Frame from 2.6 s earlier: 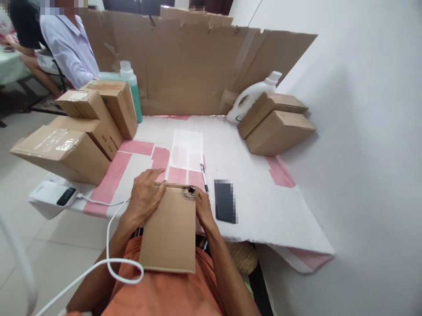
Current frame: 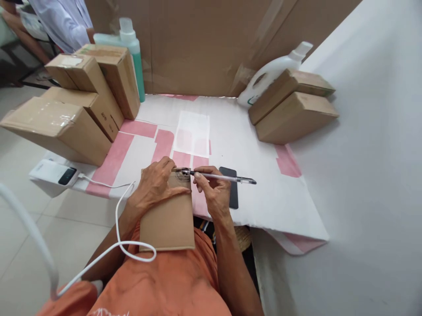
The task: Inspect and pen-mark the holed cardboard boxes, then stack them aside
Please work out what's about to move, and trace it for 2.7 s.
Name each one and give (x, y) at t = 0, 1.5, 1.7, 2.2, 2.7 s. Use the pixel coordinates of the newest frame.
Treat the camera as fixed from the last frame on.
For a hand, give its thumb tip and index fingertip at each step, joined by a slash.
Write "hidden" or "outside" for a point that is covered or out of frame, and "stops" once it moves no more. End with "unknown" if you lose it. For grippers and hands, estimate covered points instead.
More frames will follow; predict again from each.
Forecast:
flat cardboard box with a hole: (167, 213) (166, 212) (166, 213) (168, 211) (162, 222)
black and white pen: (221, 177) (211, 169) stops
black smartphone: (229, 187) (229, 187) (229, 185) (236, 188) (179, 195)
left hand: (186, 188)/(176, 171) (185, 184)/(176, 170) (185, 183)/(175, 169) (185, 183)/(175, 170) (169, 179)/(173, 176)
right hand: (194, 172)/(194, 172) (211, 176)/(218, 178) (222, 188)/(236, 187) (223, 189)/(221, 183) (204, 181)/(173, 187)

